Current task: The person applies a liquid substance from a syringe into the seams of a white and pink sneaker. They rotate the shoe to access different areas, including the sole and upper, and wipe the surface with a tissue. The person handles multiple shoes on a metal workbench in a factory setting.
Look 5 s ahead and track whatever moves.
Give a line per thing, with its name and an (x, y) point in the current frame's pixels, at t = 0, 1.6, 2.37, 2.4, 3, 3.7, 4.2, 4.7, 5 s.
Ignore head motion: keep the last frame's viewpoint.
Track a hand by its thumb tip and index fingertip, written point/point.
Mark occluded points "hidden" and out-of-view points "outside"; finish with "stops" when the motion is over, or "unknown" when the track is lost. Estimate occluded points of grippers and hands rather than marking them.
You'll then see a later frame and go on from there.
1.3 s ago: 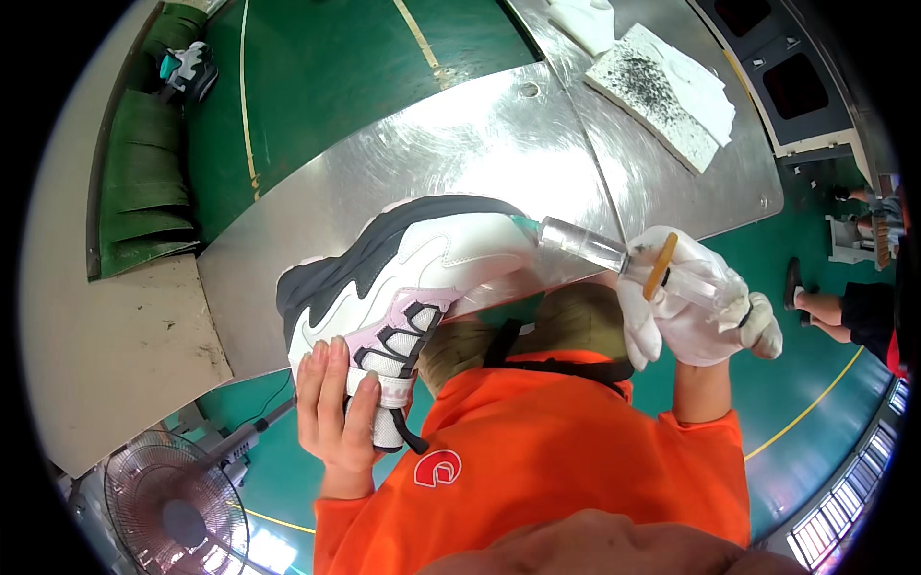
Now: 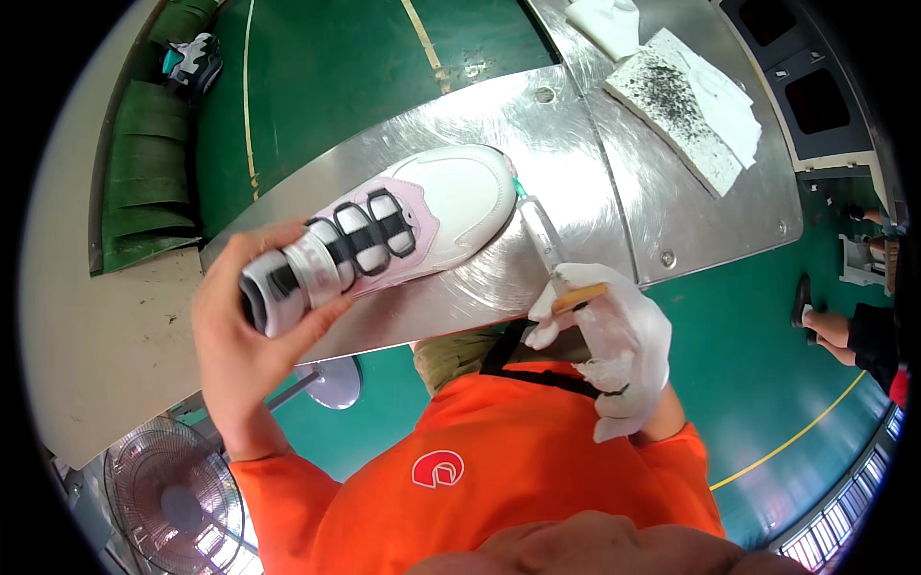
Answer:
clear syringe with teal tip: (558, 266) (296, 191) (458, 191) (459, 193) (498, 209) (683, 195) (707, 198) (689, 227) (677, 184)
white and pink sneaker: (386, 233) (370, 233) (388, 242) (389, 242) (389, 233) (360, 24) outside outside outside
left hand: (338, 296)/(294, 238) (189, 203)/(208, 155) (217, 202)/(250, 179) (217, 202)/(250, 178) (225, 199)/(260, 177) outside outside outside outside
right hand: (577, 427)/(547, 288) (386, 257)/(308, 141) (612, 194)/(457, 172) (621, 200)/(459, 174) (711, 291)/(499, 196) (603, 248)/(681, 174) (623, 237)/(675, 207) (646, 241)/(643, 250) (601, 254)/(650, 201)

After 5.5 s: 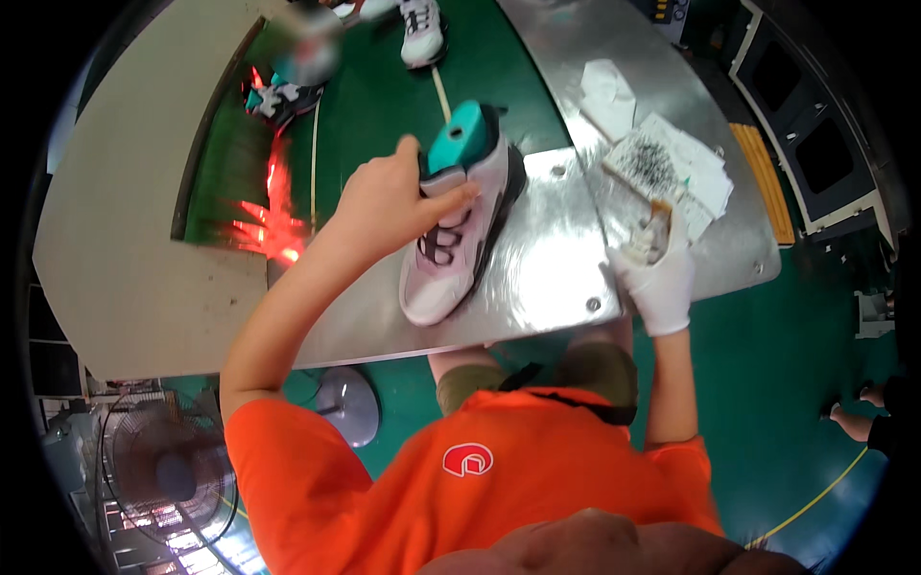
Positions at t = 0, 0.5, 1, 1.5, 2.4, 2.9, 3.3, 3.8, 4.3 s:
clear syringe with teal tip: (662, 218) (663, 213) (683, 210) (583, 239) (568, 240) (594, 252) (606, 273) (580, 277) (555, 270)
white and pink sneaker: (458, 223) (464, 213) (427, 281) (429, 283) (431, 285) (431, 292) (431, 288) (432, 279) (438, 255)
left hand: (465, 185)/(411, 157) (424, 171)/(463, 156) (401, 346)/(414, 341) (391, 332)/(398, 319) (389, 333)/(394, 316) (413, 350)/(404, 331) (424, 351)/(405, 325) (419, 346)/(403, 319) (397, 310)/(387, 262)
right hand: (609, 250)/(657, 206) (625, 246)/(665, 191) (674, 262)/(680, 205) (706, 262)/(584, 226) (698, 255)/(566, 233) (710, 294)/(584, 239) (723, 345)/(598, 263) (664, 371)/(584, 300) (575, 372)/(554, 283)

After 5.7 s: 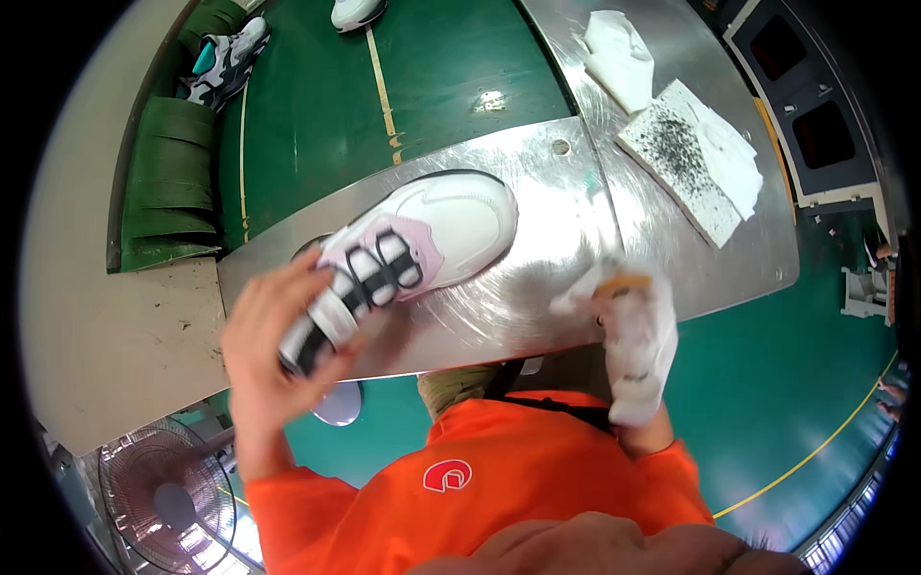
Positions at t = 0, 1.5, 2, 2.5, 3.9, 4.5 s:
clear syringe with teal tip: (619, 280) (659, 171) (406, 40) (347, 37) (524, 200) (560, 241)
white and pink sneaker: (396, 256) (345, 247) (413, 210) (427, 207) (426, 250) (431, 245)
left hand: (345, 334)/(325, 273) (230, 237)/(217, 156) (294, 151)/(301, 79) (308, 137)/(313, 68) (288, 152)/(318, 136) (290, 147)/(320, 139)
right hand: (591, 367)/(610, 255) (628, 220)/(675, 164) unknown

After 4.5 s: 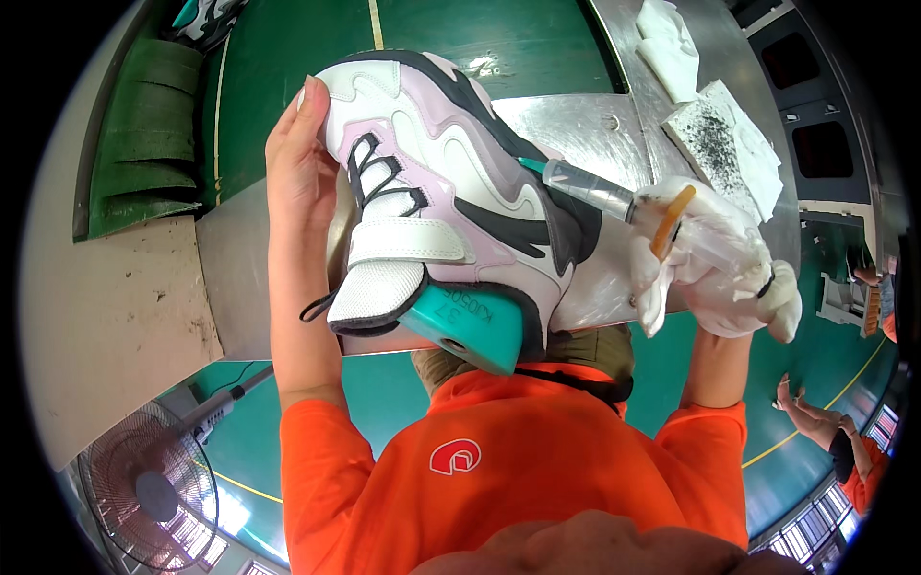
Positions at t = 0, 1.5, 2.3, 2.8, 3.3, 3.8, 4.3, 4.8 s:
clear syringe with teal tip: (645, 213) (733, 246) (731, 219) (718, 210) (725, 211) (734, 201) (570, 246) (517, 252)
white and pink sneaker: (449, 208) outside stops
white and pink sneaker: outside outside outside (447, 182) (470, 203) (485, 263) (486, 261) (483, 253)
left hand: (310, 81)/(342, 79) outside outside (548, 393)/(497, 312) (409, 310)/(409, 273) (417, 375)/(425, 374) (423, 371)/(427, 373) (425, 373)/(426, 370)
right hand: (741, 278)/(621, 171) (722, 277)/(700, 251) (653, 270)/(713, 220) (666, 245)/(720, 190) (704, 268)/(725, 187) (723, 258)/(729, 190) (707, 329)/(584, 228) (671, 355)/(523, 245)

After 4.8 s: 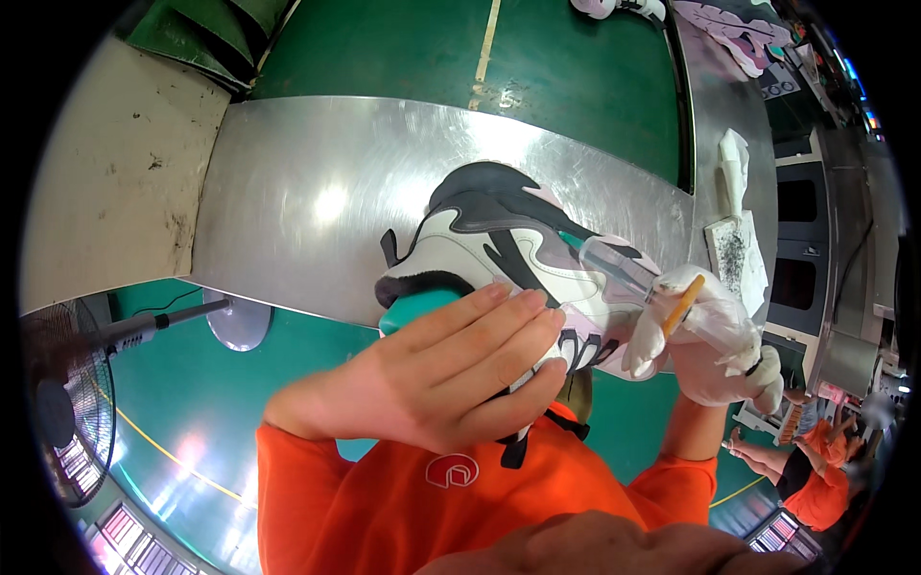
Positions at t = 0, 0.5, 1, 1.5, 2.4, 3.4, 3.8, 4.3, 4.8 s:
clear syringe with teal tip: (659, 292) (675, 300) (698, 316) (718, 343) (704, 370) (693, 394) (665, 367) (615, 364) (641, 364)
white and pink sneaker: (504, 266) (519, 273) (550, 285) (577, 298) (604, 326) (609, 328) (637, 290) (663, 286) (560, 247)
left hand: (525, 368)/(545, 365) (517, 364)/(543, 363) (504, 361)/(530, 357) (501, 355)/(528, 349) (504, 387)/(523, 382) (516, 379)/(549, 373) (563, 311)/(572, 235) (587, 316)/(588, 209) (645, 295)/(632, 259)
right hand: (752, 378)/(651, 287) (810, 401)/(681, 301) (801, 396)/(726, 302) (795, 420)/(721, 328) (741, 435)/(696, 380) (700, 458)/(681, 396) (644, 455)/(651, 380) (579, 446)/(618, 369) (593, 453)/(659, 379)

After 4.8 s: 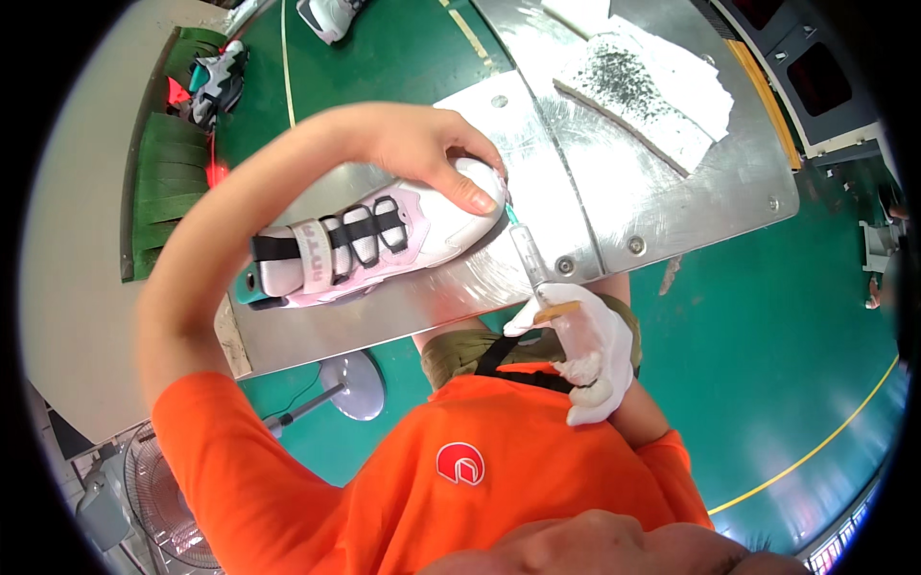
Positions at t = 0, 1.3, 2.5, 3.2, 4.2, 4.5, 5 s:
clear syringe with teal tip: (544, 287) (340, 160) (442, 182) (410, 188) (486, 167) (463, 102) (442, 116)
white and pink sneaker: (374, 237) (363, 242) (341, 235) (342, 244) (344, 235) (344, 236) (338, 245)
left hand: (484, 216)/(493, 184) (249, 210)/(271, 172) (286, 200)/(283, 190) (292, 198)/(283, 188) (307, 200)/(291, 182) (309, 202)/(292, 183) (316, 209)/(293, 185)
right hand: (556, 411)/(552, 297) (358, 169)/(364, 134) (429, 281)/(406, 200) (402, 274)/(377, 200) (450, 237)/(456, 192) (416, 180)/(428, 139) (399, 198)/(404, 154)

